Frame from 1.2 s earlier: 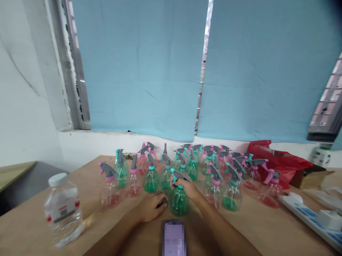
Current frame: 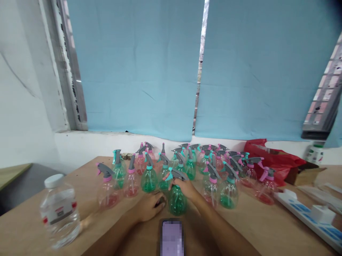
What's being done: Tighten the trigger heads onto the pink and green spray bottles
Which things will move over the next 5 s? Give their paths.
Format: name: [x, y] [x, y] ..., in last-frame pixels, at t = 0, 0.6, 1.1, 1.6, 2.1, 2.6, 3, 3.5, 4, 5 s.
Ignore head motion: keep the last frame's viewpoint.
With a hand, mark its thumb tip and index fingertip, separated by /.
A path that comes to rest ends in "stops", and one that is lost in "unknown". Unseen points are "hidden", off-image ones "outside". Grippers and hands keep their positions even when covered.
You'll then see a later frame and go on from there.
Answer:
green spray bottle with grey trigger head: [177, 196] [177, 197] [177, 197] [177, 196] [177, 196] [181, 189] [191, 173] [194, 176] stops
right hand: [173, 182]/[167, 179] [173, 183]/[168, 182] [173, 184]/[170, 186] [173, 182]/[167, 180] [173, 180]/[168, 179] [176, 170]/[179, 174] [196, 152]/[197, 157] [195, 162]/[193, 152] [193, 164]/[194, 157] [208, 172]/[207, 172]

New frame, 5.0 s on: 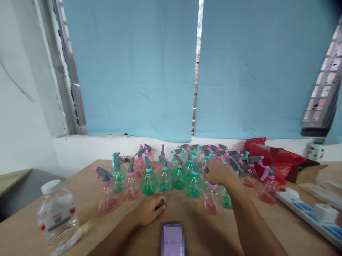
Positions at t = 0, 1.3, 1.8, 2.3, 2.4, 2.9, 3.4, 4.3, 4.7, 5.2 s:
pink spray bottle with grey trigger head: [213, 196] [174, 196] [176, 199] stops
right hand: [207, 173]/[207, 173] [170, 182]/[165, 177] [174, 184]/[170, 183] [173, 184]/[167, 183] [173, 185]/[166, 183] [173, 185]/[169, 184] [172, 184]/[167, 183] [173, 185]/[170, 186] [172, 184]/[166, 180] [172, 182]/[169, 183]

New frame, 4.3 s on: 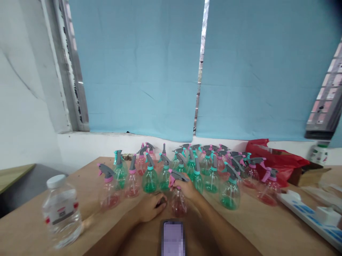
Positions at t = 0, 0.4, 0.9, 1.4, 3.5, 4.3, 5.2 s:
pink spray bottle with grey trigger head: [178, 198] [178, 196] [178, 196] [179, 195] [214, 191] stops
green spray bottle with grey trigger head: [231, 192] [231, 192] [231, 192] [231, 192] [230, 191] [206, 201] [177, 190]
right hand: [175, 184]/[171, 184] [174, 183]/[167, 179] [173, 180]/[170, 181] [173, 175]/[178, 179] [227, 169]/[230, 173] [201, 172]/[208, 179] [173, 173]/[173, 169]

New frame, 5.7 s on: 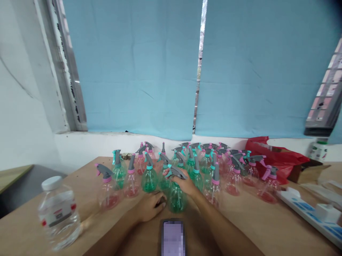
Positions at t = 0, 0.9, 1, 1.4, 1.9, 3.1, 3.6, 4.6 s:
right hand: [172, 179]/[166, 173] [172, 180]/[165, 176] [171, 180]/[165, 176] [172, 179]/[168, 181] [171, 179]/[165, 177] [172, 179]/[167, 180] [172, 180]/[166, 177] [171, 176]/[167, 174]

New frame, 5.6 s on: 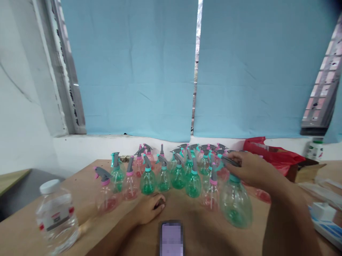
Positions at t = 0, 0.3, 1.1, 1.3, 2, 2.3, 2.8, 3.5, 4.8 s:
green spray bottle with grey trigger head: [235, 197] [233, 200] [228, 204] stops
green spray bottle with teal trigger: [208, 176] [208, 176] [208, 176] [208, 176] [208, 173] [208, 173] [206, 166] [203, 147] [175, 189]
right hand: [226, 164]/[228, 166] [229, 174]/[228, 173] [226, 174]/[226, 175] [220, 166]/[221, 168] [205, 161]/[210, 164] [208, 160]/[211, 163] [207, 156]/[207, 155] [209, 146]/[211, 135] [175, 174]/[179, 175]

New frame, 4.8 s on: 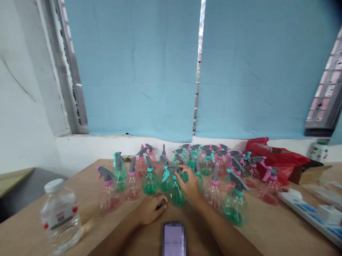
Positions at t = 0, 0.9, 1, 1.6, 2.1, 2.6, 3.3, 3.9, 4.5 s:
green spray bottle with teal trigger: [177, 189] [178, 200] [177, 200] [177, 197] [180, 200] [181, 200] [183, 201] stops
right hand: [178, 174]/[181, 175] [173, 185]/[169, 185] [173, 185]/[167, 184] [172, 182]/[166, 178] [176, 185]/[171, 183] [175, 182]/[170, 178] [178, 185]/[174, 180] [178, 185]/[176, 181] [177, 183]/[174, 178]

